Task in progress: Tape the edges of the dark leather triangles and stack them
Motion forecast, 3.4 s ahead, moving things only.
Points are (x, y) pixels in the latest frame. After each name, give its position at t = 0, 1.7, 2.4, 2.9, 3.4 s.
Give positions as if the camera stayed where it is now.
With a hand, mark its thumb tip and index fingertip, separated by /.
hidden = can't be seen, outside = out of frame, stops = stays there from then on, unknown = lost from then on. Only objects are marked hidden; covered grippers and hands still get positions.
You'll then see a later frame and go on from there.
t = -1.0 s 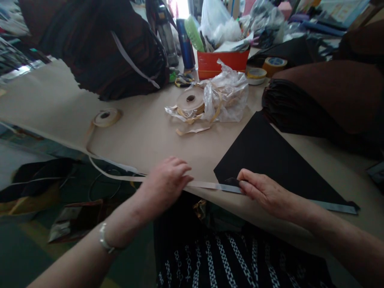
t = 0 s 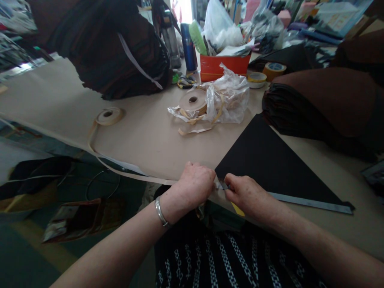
yellow-handled blade: (233, 200) outside (308, 194) (330, 167) (325, 146)
roll of beige tape: (110, 116) (152, 102) (186, 106) hidden hidden
left hand: (213, 183)/(210, 186) (259, 198)/(248, 203) (276, 209)/(268, 216) (270, 189)/(259, 196) unknown
right hand: (230, 191)/(230, 192) (363, 242)/(366, 249) (296, 207)/(302, 212) (319, 173)/(322, 179) (318, 151)/(316, 154)

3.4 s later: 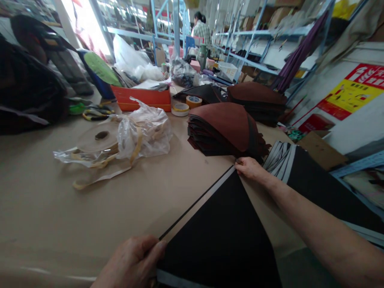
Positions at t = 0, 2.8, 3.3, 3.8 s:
dark leather triangle: (222, 240) (218, 231) (213, 246) (213, 246)
yellow-handled blade: (238, 162) (163, 235) (174, 252) (171, 278)
right hand: (235, 166)/(235, 169) (160, 246)/(167, 238) (167, 253)/(165, 260) (164, 268)/(155, 248)

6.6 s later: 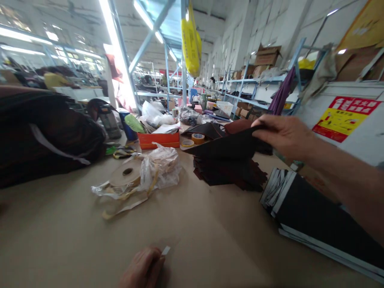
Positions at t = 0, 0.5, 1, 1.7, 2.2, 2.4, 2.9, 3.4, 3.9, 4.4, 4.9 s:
dark leather triangle: (231, 144) (223, 243) (210, 225) (199, 221) (202, 217) stops
yellow-handled blade: hidden (218, 145) (225, 173) (216, 205) (243, 232) (236, 249) (234, 254) (268, 225) (267, 232) (267, 234) (264, 242)
right hand: (253, 134)/(250, 133) (215, 155)/(214, 155) (224, 178)/(220, 174) (217, 211)/(212, 203) (236, 246)/(232, 247) (231, 269)/(228, 269) (232, 271)/(236, 275) (266, 237)/(270, 240) (267, 241)/(269, 246) (267, 240)/(268, 247) (269, 243)/(264, 241)

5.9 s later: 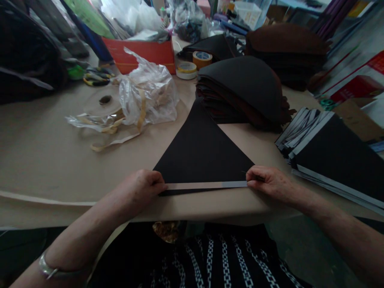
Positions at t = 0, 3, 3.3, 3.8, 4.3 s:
yellow-handled blade: (252, 175) (157, 185) (157, 181) (167, 208) (169, 212)
left hand: (167, 186)/(162, 194) outside (92, 197)/(95, 187) (145, 197)/(144, 195) (147, 196)/(148, 199)
right hand: (251, 182)/(250, 185) (156, 193)/(162, 187) (163, 185)/(166, 191) (163, 203)/(156, 184) (163, 203)/(155, 194)

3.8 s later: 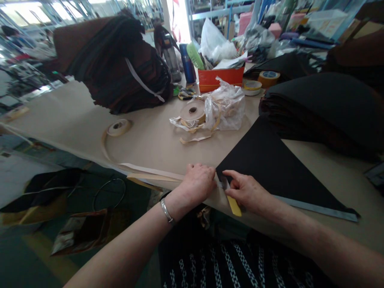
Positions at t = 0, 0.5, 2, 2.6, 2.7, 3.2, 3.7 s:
dark leather triangle: (270, 166) (270, 166) hidden (289, 205) stops
yellow-handled blade: (230, 196) (230, 200) hidden (284, 190) (283, 187) (315, 138) (308, 138)
roll of beige tape: (119, 127) (120, 130) (128, 117) (151, 123) (149, 119) hidden hidden
left hand: (214, 182)/(212, 181) (215, 181)/(214, 184) (244, 209)/(238, 216) (266, 210)/(261, 216) (263, 207)/(254, 214) (241, 187)/(233, 198) (241, 184)/(233, 195)

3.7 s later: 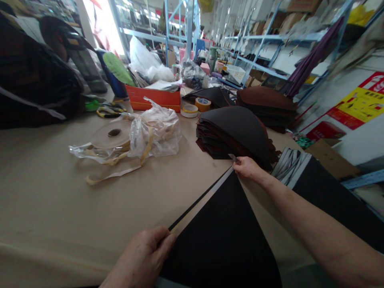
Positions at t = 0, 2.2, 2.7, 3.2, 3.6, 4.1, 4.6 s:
yellow-handled blade: (235, 159) hidden (182, 229) (161, 243) (166, 246) (168, 277) outside

